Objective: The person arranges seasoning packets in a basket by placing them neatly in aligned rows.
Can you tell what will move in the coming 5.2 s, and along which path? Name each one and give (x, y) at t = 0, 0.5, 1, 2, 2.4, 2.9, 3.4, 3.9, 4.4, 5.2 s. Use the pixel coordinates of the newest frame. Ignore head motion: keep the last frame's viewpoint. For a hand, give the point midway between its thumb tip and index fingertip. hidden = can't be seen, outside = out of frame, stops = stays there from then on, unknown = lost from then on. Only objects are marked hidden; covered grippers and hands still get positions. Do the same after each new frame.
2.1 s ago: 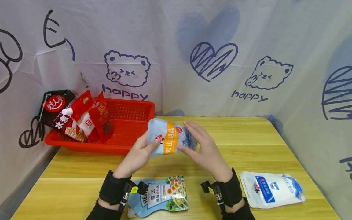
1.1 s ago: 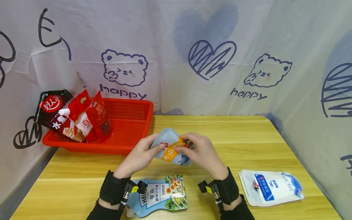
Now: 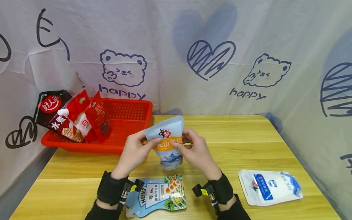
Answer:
light blue salt pouch with orange band: (168, 144) (161, 137) (135, 114) (120, 113) (117, 116) (114, 119) (113, 120) stops
left hand: (160, 136) (152, 129) (126, 108) (115, 107) (113, 111) (108, 114) (106, 113) (114, 118) (136, 144) (139, 146)
right hand: (173, 138) (170, 134) (157, 131) (143, 131) (143, 132) (142, 132) (142, 132) (143, 132) (145, 131) (163, 131)

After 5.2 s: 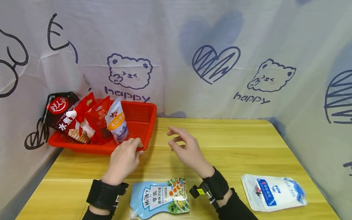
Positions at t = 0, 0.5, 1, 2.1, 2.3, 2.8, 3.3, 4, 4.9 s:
blue Heinz salad dressing pouch: (161, 197) (161, 197) (160, 197) (162, 192) (165, 185) (171, 167) (172, 140) (173, 138) (171, 141)
left hand: (143, 148) (143, 148) (143, 148) (143, 148) (143, 148) (143, 148) (143, 149) (143, 145) (159, 134)
right hand: (168, 134) (171, 161) (168, 186) (170, 189) (174, 184) (179, 168) (179, 145) (180, 142) (178, 144)

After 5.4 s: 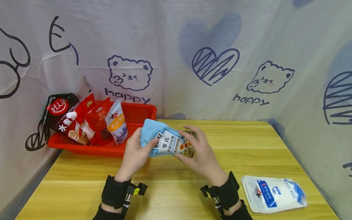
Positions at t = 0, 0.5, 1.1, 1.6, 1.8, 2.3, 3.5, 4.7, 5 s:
blue Heinz salad dressing pouch: (168, 142) (171, 151) (172, 155) (169, 153) (167, 154) (163, 149) (126, 118) (132, 122) (132, 123)
left hand: (156, 135) (163, 142) (165, 143) (163, 139) (161, 141) (154, 138) (120, 109) (128, 115) (127, 116)
right hand: (176, 143) (176, 141) (176, 149) (175, 142) (174, 143) (174, 144) (150, 141) (145, 142) (145, 142)

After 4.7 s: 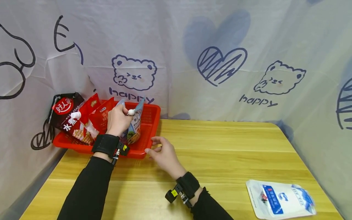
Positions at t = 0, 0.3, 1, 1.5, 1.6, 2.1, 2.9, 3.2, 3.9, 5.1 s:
blue Heinz salad dressing pouch: (135, 123) (135, 123) (133, 127) (130, 126) stops
left hand: (131, 115) (131, 116) (129, 125) (124, 118) (123, 120) (142, 144) (148, 148) stops
right hand: (149, 143) (149, 143) (148, 143) (149, 143) (149, 143) (152, 145) (174, 146) (206, 146) (262, 166) (276, 183)

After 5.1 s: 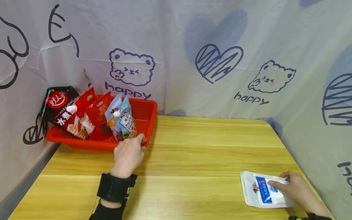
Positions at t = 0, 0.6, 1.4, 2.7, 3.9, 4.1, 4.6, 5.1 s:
white salt pouch with dark blue band: (271, 190) (258, 173) (221, 150) (179, 146) (174, 153) (173, 153) (173, 154) (175, 148)
left hand: (145, 143) (145, 143) (145, 143) (145, 141) (169, 146) (169, 145) (170, 147) (165, 134)
right hand: (268, 177) (261, 163) (225, 142) (185, 139) (176, 146) (176, 146) (173, 150) (180, 144)

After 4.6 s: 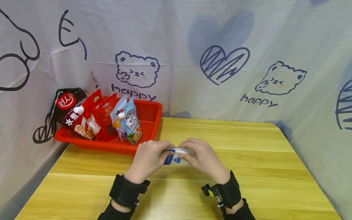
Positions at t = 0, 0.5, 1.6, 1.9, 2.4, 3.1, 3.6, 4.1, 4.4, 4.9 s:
white salt pouch with dark blue band: (175, 156) (177, 150) (180, 157) (180, 154) (180, 147) (178, 151) (179, 156) (178, 147) (172, 133) (152, 111)
left hand: (173, 149) (168, 135) (173, 143) (172, 138) (172, 140) (172, 145) (174, 145) (169, 137) (161, 124) (139, 106)
right hand: (177, 152) (183, 146) (181, 145) (183, 142) (187, 136) (183, 141) (181, 143) (186, 133) (186, 132) (175, 134)

